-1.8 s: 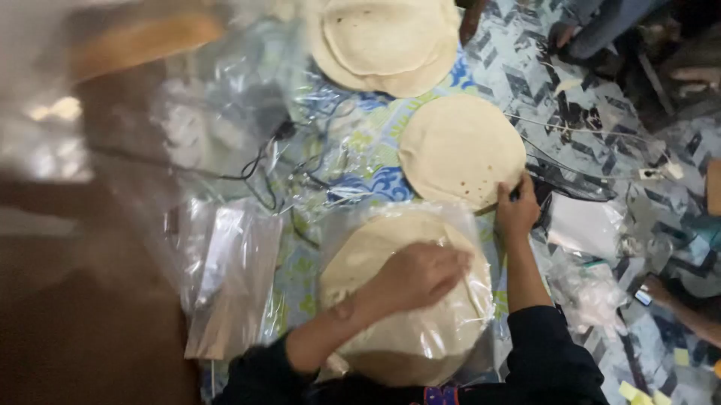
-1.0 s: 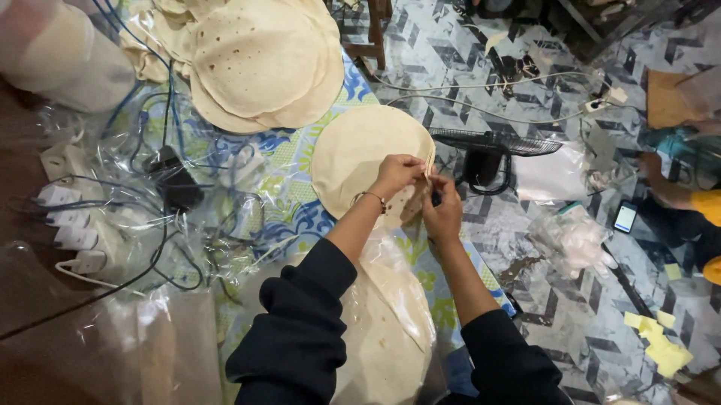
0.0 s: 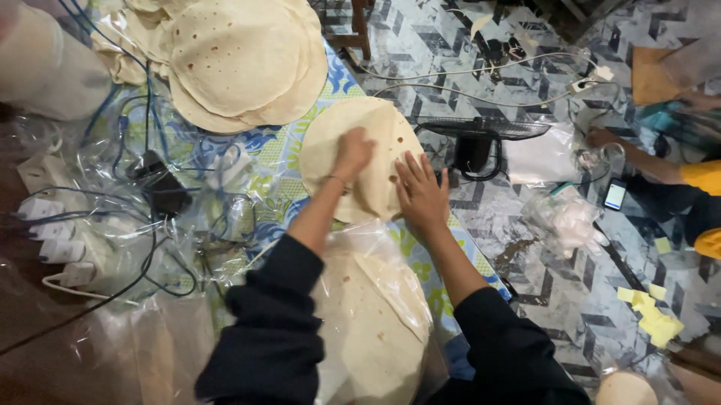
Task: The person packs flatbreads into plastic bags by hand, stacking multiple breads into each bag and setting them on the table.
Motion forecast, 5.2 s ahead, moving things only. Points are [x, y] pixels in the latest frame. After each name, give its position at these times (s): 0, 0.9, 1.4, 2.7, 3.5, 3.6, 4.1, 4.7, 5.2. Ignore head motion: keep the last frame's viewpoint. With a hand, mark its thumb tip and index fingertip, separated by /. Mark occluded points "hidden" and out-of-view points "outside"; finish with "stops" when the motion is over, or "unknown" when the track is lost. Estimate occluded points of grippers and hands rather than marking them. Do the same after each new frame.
round flatbread: [351, 161] outside [359, 327] [344, 357] stops
clear plastic sheet: hidden hidden hidden [196, 192] [328, 314] [324, 317] [369, 303] [364, 314] [340, 378]
left hand: [374, 141]/[366, 137] outside/[345, 400] [283, 336]/[276, 329] [190, 222]/[187, 222] [249, 368]/[251, 356] [230, 366]/[238, 354] [195, 354]/[167, 338] [275, 333]/[248, 318] [340, 391]/[320, 354]
right hand: [399, 183]/[397, 162] [402, 302]/[401, 266] [417, 289]/[424, 277] unknown

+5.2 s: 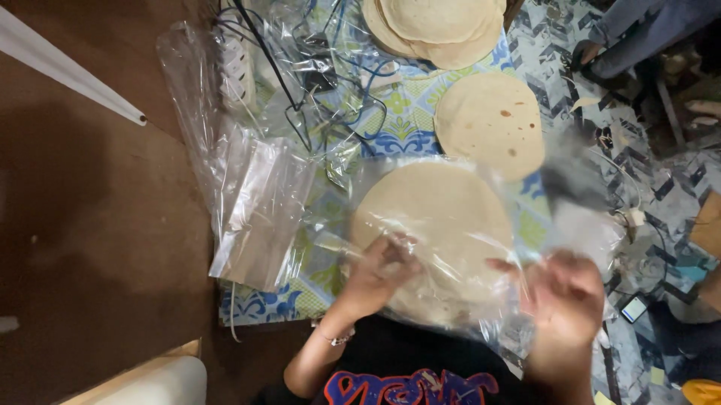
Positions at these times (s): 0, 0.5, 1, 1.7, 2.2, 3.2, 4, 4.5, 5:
left hand: [414, 267]/[405, 237] [368, 249]/[357, 243] [371, 300]/[355, 263] [384, 316]/[387, 306] [380, 316]/[385, 303] [369, 212]/[352, 187] [320, 270]/[322, 266] [354, 214]/[355, 194] unknown
right hand: [543, 302]/[564, 287] [511, 251]/[533, 216] [514, 292]/[532, 257] [512, 306]/[542, 267] [519, 309]/[539, 270] [540, 213]/[545, 201] [439, 120]/[453, 120] [438, 133]/[443, 111] [438, 129]/[448, 117]

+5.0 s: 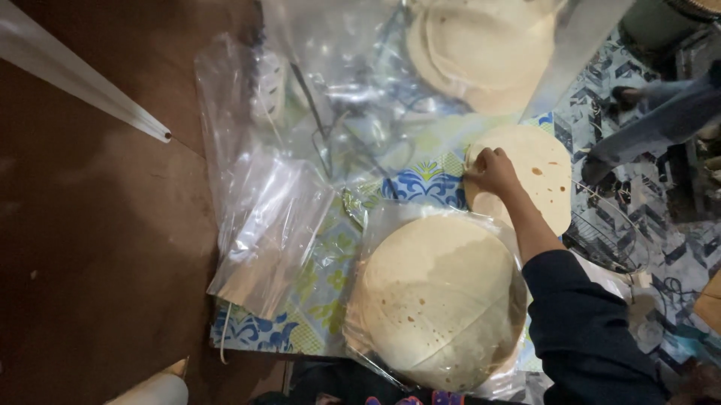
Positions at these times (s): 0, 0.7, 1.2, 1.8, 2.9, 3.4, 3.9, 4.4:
round flatbread with large brown spots: [522, 180] [522, 187] [522, 182] [529, 182] [539, 201] [536, 281] outside [446, 321]
right hand: [465, 175]/[478, 164] [480, 173]/[482, 170] [479, 174]/[478, 172] [487, 167]/[487, 168] [581, 212]/[571, 215] unknown

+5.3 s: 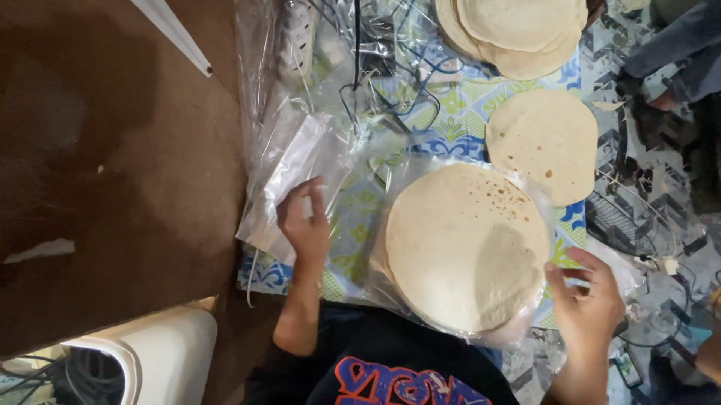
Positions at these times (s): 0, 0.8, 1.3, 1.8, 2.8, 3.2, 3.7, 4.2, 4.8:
left hand: [321, 194]/[322, 183] [511, 319]/[524, 309] [465, 280]/[468, 250] [473, 298]/[468, 244] [348, 249]/[345, 246] [349, 242]/[345, 250] [348, 245]/[346, 238] [419, 150]/[422, 145] [515, 156]/[503, 147]
right hand: [546, 266]/[573, 254] [546, 245]/[543, 244] [540, 292]/[541, 275] [481, 250]/[498, 223] [487, 139]/[502, 138] [490, 146]/[505, 142] [489, 151]/[504, 144] [487, 149]/[498, 140] [514, 157]/[511, 160]

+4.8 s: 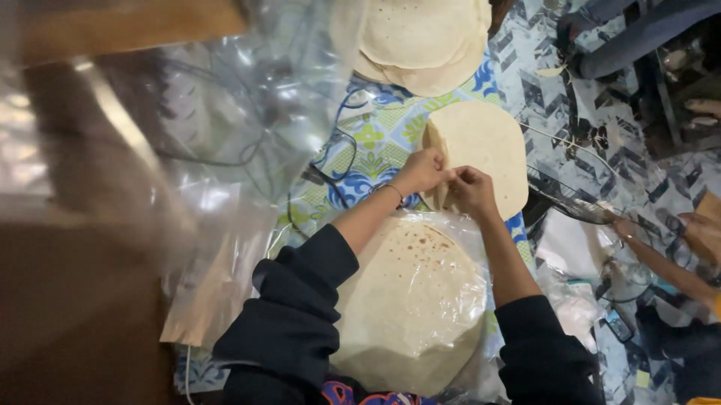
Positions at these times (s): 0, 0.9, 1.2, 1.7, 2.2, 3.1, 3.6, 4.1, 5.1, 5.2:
round flatbread: [477, 159] [543, 189] [616, 254] outside outside [394, 342] [391, 360] stops
clear plastic sheet: hidden hidden hidden hidden hidden hidden [222, 267] [375, 326] [397, 324] [409, 301]
left hand: [451, 174]/[438, 164] [413, 177]/[406, 177] [416, 176]/[411, 169] outside/[499, 313] outside [330, 340]/[321, 315] [270, 297]/[252, 282] [280, 367]/[275, 365] [240, 305]/[235, 299] [133, 320]/[124, 325]
right hand: [452, 173]/[450, 175] [611, 206]/[612, 205] [683, 257]/[698, 256] unknown

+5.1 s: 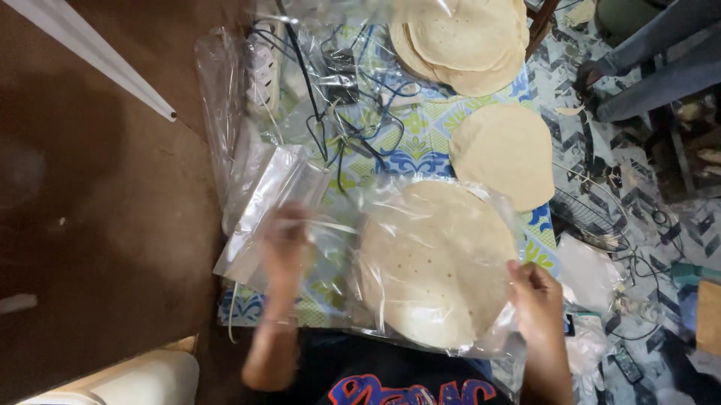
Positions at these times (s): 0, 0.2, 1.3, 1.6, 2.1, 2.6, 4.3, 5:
round flatbread: [502, 155] [502, 155] [502, 155] [502, 155] [502, 155] [502, 155] [530, 320] [449, 255]
clear plastic sheet: [434, 264] [441, 258] [444, 266] [442, 260] [448, 252] [436, 244] [436, 244] hidden
small clear plastic strip: hidden [209, 207] [201, 232] stops
left hand: [304, 221]/[302, 213] [216, 220]/[210, 220] [384, 257]/[377, 227] [373, 232]/[359, 207] [363, 297]/[345, 263] [349, 325]/[337, 296] [458, 352]/[442, 266] [382, 256]/[375, 228]
right hand: [511, 267]/[516, 283] [546, 262]/[536, 280] [532, 281]/[528, 279] [511, 270]/[514, 263] [513, 316]/[529, 278] [547, 254]/[551, 237] [715, 305]/[686, 280] [522, 239]/[526, 237]

